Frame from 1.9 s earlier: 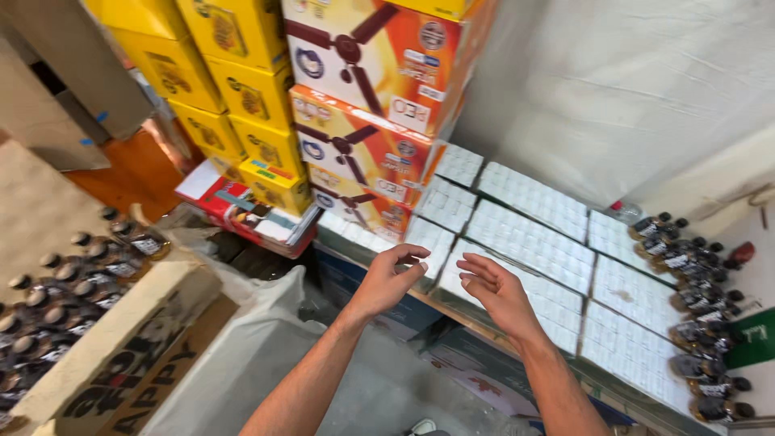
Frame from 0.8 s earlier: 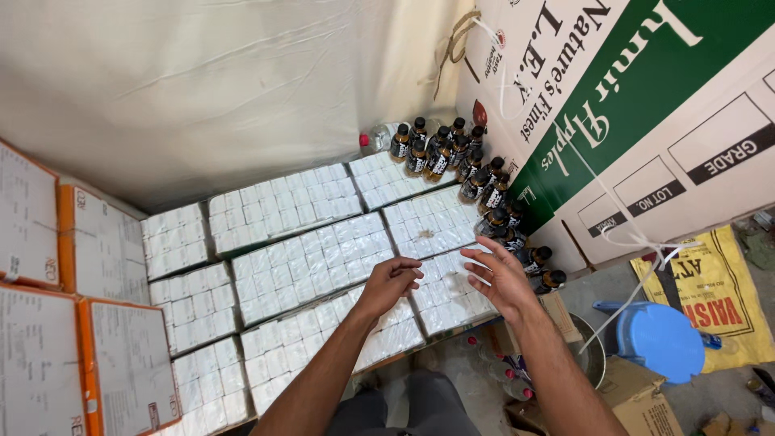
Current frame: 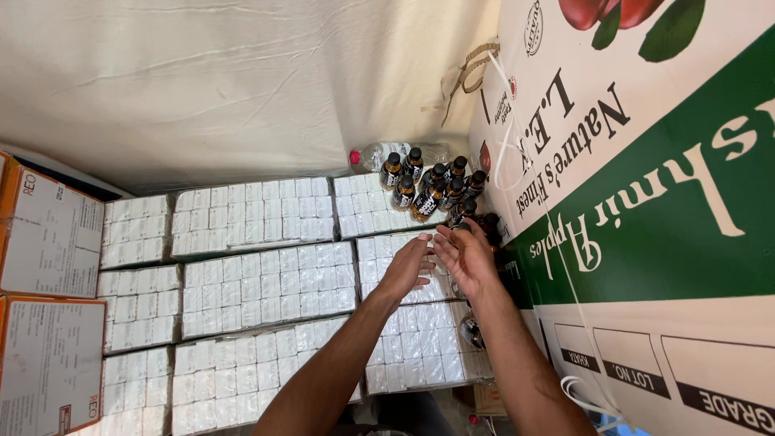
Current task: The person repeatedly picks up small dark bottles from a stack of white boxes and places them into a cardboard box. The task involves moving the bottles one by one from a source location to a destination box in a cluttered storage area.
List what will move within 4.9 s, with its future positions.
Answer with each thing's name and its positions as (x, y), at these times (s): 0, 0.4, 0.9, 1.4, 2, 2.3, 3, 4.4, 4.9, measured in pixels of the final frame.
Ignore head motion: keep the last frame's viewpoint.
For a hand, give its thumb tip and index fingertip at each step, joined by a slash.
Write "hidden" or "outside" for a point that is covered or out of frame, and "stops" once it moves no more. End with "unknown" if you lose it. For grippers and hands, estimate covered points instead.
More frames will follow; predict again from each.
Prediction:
small dark Appy Fizz bottle: (461, 233) (423, 250) (372, 298) (233, 392) outside outside outside outside outside
left hand: (422, 232)/(430, 238) (408, 237)/(416, 237) (357, 281)/(372, 285) (204, 415)/(219, 384) outside outside outside outside outside
right hand: (454, 229)/(466, 221) (427, 244)/(429, 229) (378, 295)/(369, 279) (210, 413)/(202, 380) outside outside outside outside outside

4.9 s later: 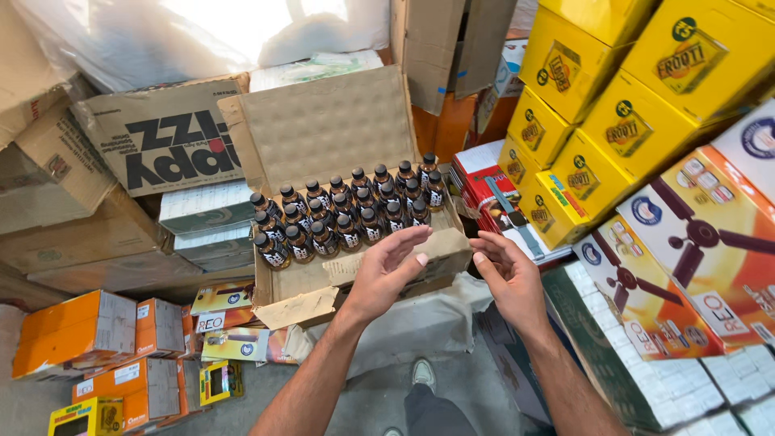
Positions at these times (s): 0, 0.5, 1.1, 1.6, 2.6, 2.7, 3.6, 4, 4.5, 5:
left hand: (429, 261)/(428, 229) (529, 364)/(533, 323) outside outside outside outside outside outside outside outside
right hand: (473, 257)/(476, 231) (585, 393)/(600, 360) outside outside outside outside outside outside outside outside

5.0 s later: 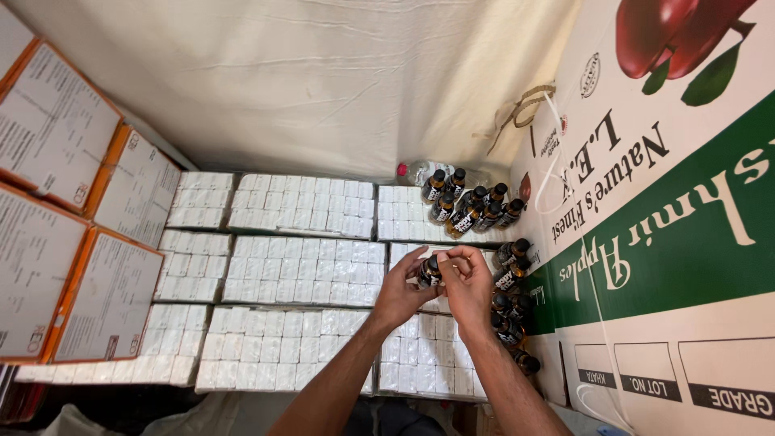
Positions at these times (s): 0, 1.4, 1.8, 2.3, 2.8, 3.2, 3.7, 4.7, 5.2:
small dark Appy Fizz bottle: (429, 271) outside outside outside outside outside outside stops
left hand: (444, 289)/(428, 247) outside outside outside outside outside outside outside outside
right hand: (441, 255)/(448, 254) outside outside outside outside outside outside outside outside

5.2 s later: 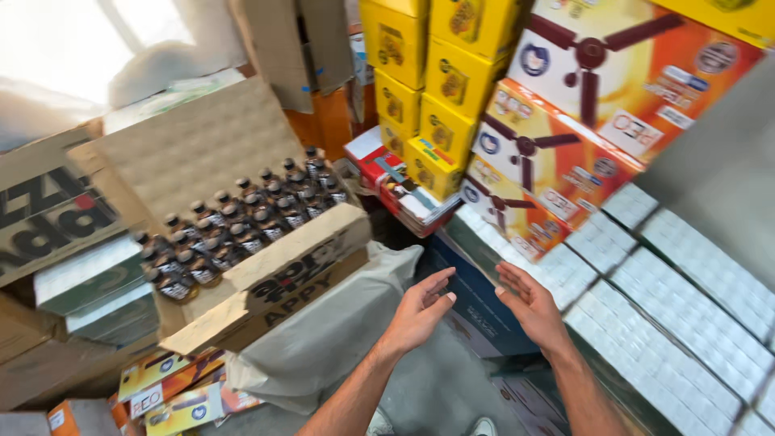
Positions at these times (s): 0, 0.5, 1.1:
left hand: (452, 297)/(454, 269) (681, 377)/(688, 369) outside
right hand: (495, 291)/(500, 261) outside outside

